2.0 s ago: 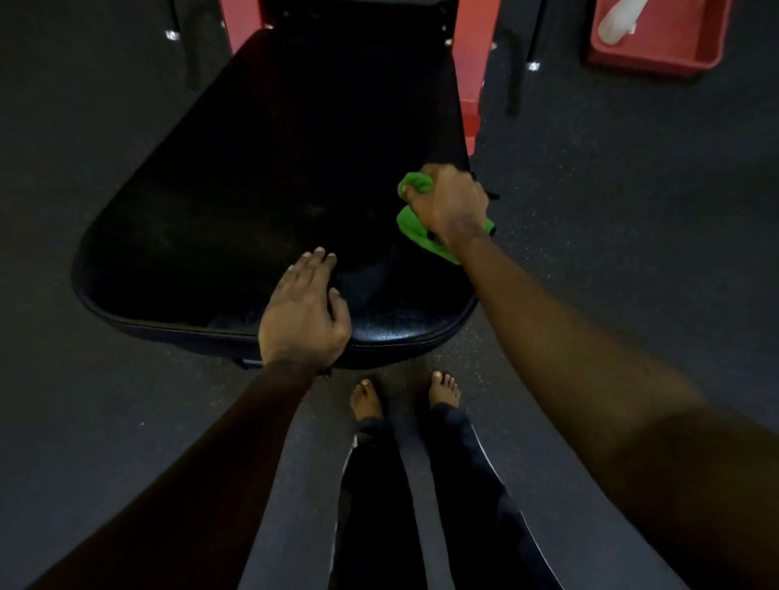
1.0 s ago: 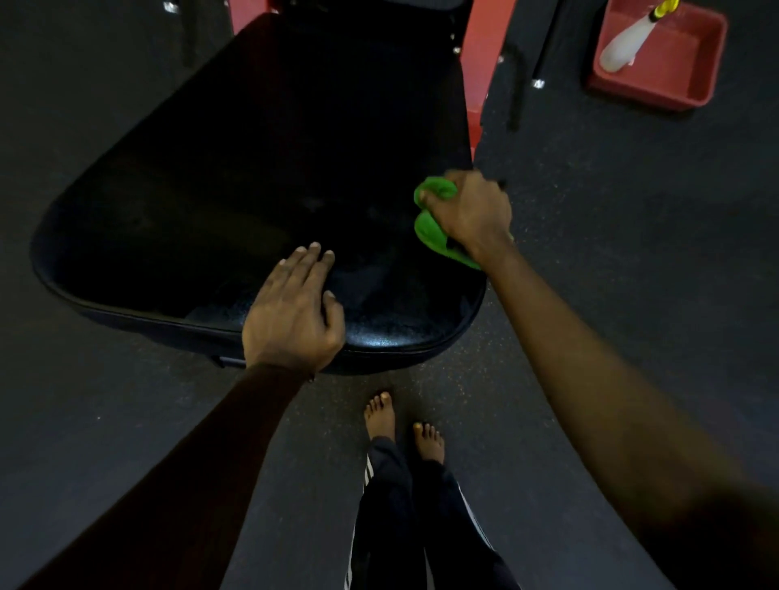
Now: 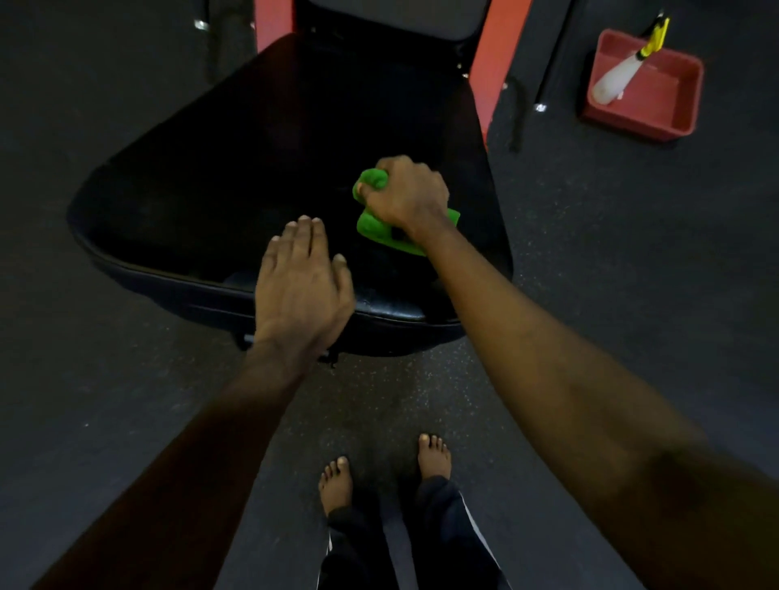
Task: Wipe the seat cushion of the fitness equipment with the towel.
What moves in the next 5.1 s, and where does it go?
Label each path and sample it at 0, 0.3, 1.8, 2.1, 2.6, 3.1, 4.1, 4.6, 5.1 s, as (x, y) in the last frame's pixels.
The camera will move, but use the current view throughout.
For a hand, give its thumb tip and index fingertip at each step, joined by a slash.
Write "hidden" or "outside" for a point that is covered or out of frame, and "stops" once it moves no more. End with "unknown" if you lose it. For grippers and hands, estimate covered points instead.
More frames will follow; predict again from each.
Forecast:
green towel: (389, 217) (348, 231) (312, 232) (405, 290) (400, 305) (471, 323) (510, 272) (489, 214) (460, 195)
left hand: (331, 260)/(307, 224) (314, 268)/(292, 237) (276, 276)/(255, 236) (275, 274)/(258, 237) (278, 275)/(257, 238) (380, 286)/(373, 246) (455, 281)/(437, 242) (454, 278)/(438, 238) (448, 282)/(430, 248)
right hand: (353, 190)/(365, 181) (313, 201)/(326, 197) (280, 208)/(297, 202) (380, 253)/(397, 239) (384, 273)/(398, 254) (458, 282)/(466, 271) (511, 227)/(509, 242) (474, 184)/(483, 188) (438, 162)/(445, 166)

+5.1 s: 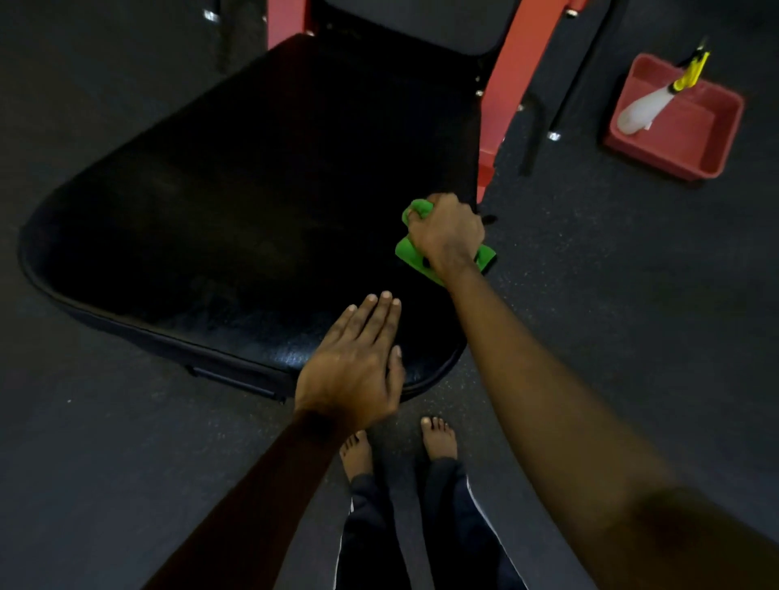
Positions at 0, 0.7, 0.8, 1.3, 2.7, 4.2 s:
green towel: (431, 246) (454, 235) (455, 272) (461, 303) (266, 380) (208, 360)
left hand: (393, 347)/(385, 304) (392, 345)/(385, 299) (392, 345)/(385, 299) (395, 349)/(387, 298) (162, 335)/(161, 291) (84, 312)/(97, 269)
right hand: (410, 210)/(420, 212) (443, 209)/(453, 211) (444, 243)/(453, 242) (455, 273)/(461, 278) (203, 366)/(219, 332) (162, 383)/(150, 364)

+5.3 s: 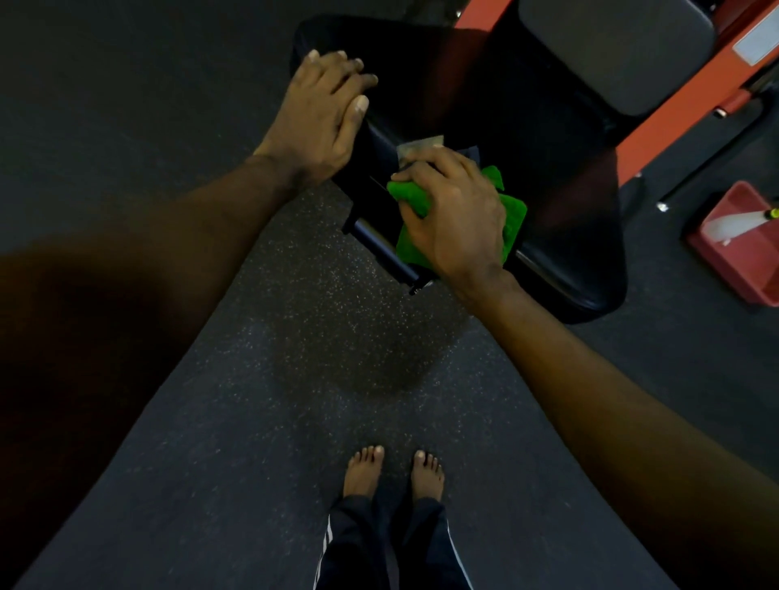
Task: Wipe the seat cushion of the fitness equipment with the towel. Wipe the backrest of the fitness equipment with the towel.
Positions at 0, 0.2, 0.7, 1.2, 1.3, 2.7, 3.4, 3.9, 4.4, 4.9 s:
green towel: (450, 213) (420, 181) (421, 181) (446, 203) (445, 204) (585, 280) hidden hidden hidden hidden
left hand: (357, 98)/(363, 79) (357, 97)/(362, 80) (356, 98)/(364, 80) (356, 97)/(365, 82) (355, 98)/(364, 81) (484, 189)/(481, 158) unknown
right hand: (399, 192)/(398, 169) (373, 158)/(371, 134) (372, 158)/(374, 134) (397, 187)/(402, 162) (396, 189)/(398, 164) (602, 232)/(595, 241) unknown

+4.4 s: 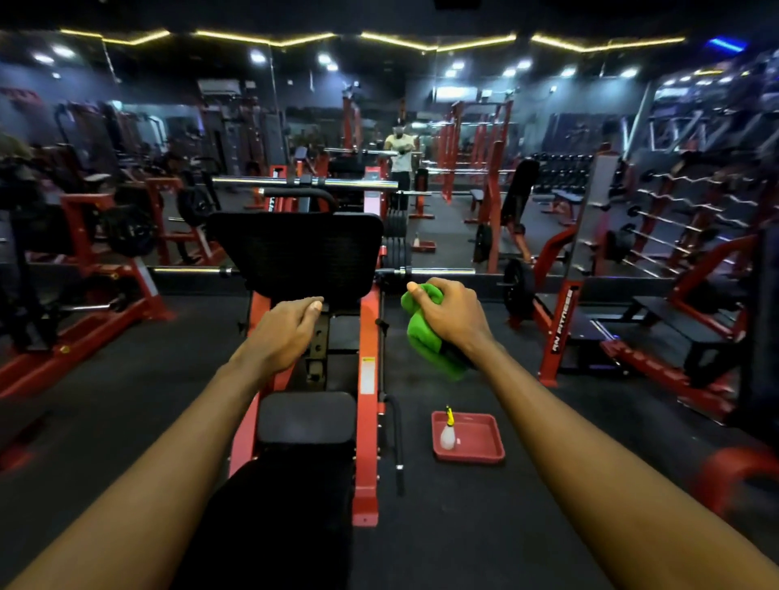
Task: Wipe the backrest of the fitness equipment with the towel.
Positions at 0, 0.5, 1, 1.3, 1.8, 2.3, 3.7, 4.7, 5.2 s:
green towel: (428, 327) (598, 339) (733, 360) (734, 330) (776, 311) outside outside outside outside
left hand: (319, 303)/(325, 296) (480, 311)/(479, 305) (625, 319)/(623, 310) (645, 297)/(648, 290) (700, 286)/(703, 280) (744, 265)/(747, 258) (778, 227)/outside stops
right hand: (415, 283)/(422, 302) (585, 290)/(587, 311) (722, 311)/(725, 332) (723, 286)/(725, 306) (777, 274)/(778, 291) outside outside outside outside

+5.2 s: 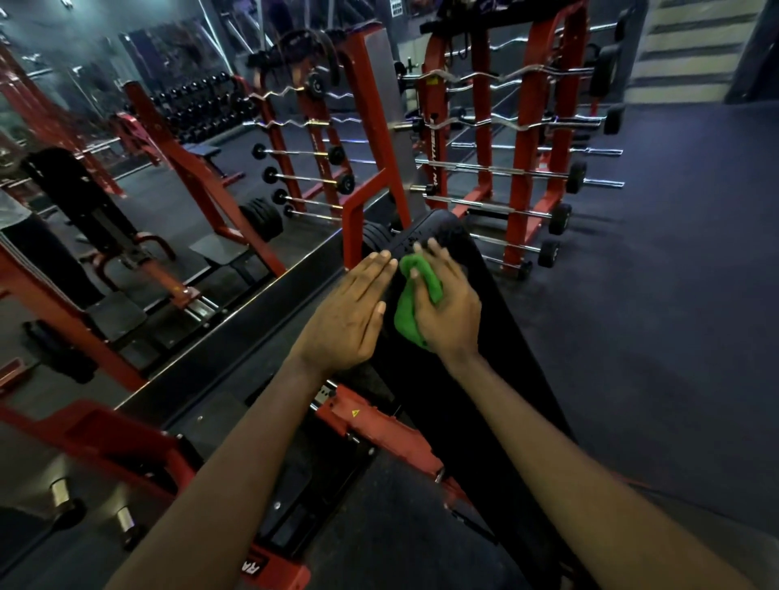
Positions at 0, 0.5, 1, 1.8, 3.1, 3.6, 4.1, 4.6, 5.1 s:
green towel: (416, 299) (413, 334) (409, 294) (414, 292) (479, 294) (456, 243) (476, 291) (481, 303) (464, 335)
left hand: (382, 299)/(388, 261) (380, 298)/(383, 261) (380, 298)/(382, 262) (379, 298)/(386, 264) (422, 274)/(418, 230) stops
right hand: (418, 265)/(420, 240) (407, 313)/(404, 288) (404, 288)/(405, 260) (413, 277)/(413, 254) (483, 275)/(485, 256) (456, 227)/(456, 209) (480, 267)/(483, 254) (485, 268)/(489, 255) (470, 317)/(470, 297)

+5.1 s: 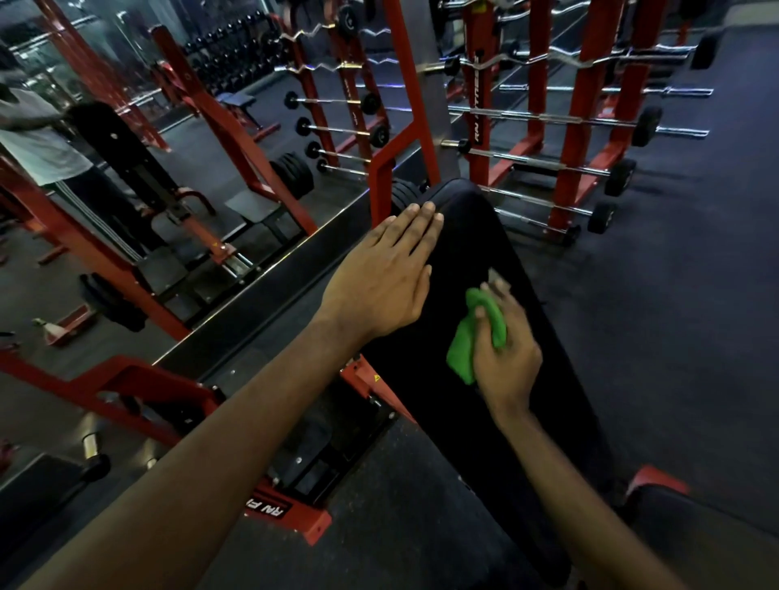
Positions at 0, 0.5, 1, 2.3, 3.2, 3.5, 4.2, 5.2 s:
green towel: (475, 332) (462, 400) (464, 403) (522, 327) (513, 309) (533, 346) (539, 358) (529, 333)
left hand: (425, 264)/(429, 213) (427, 264)/(431, 212) (427, 263)/(430, 213) (470, 287)/(477, 244) (472, 287)/(479, 242) (473, 288)/(480, 242) (493, 289)/(498, 250) (507, 300)/(514, 256)
right hand: (484, 312)/(486, 287) (457, 377)/(462, 350) (458, 381)/(464, 349) (531, 306)/(540, 289) (523, 282)/(527, 263) (544, 330)/(555, 312) (552, 340)/(560, 328) (539, 311)/(546, 296)

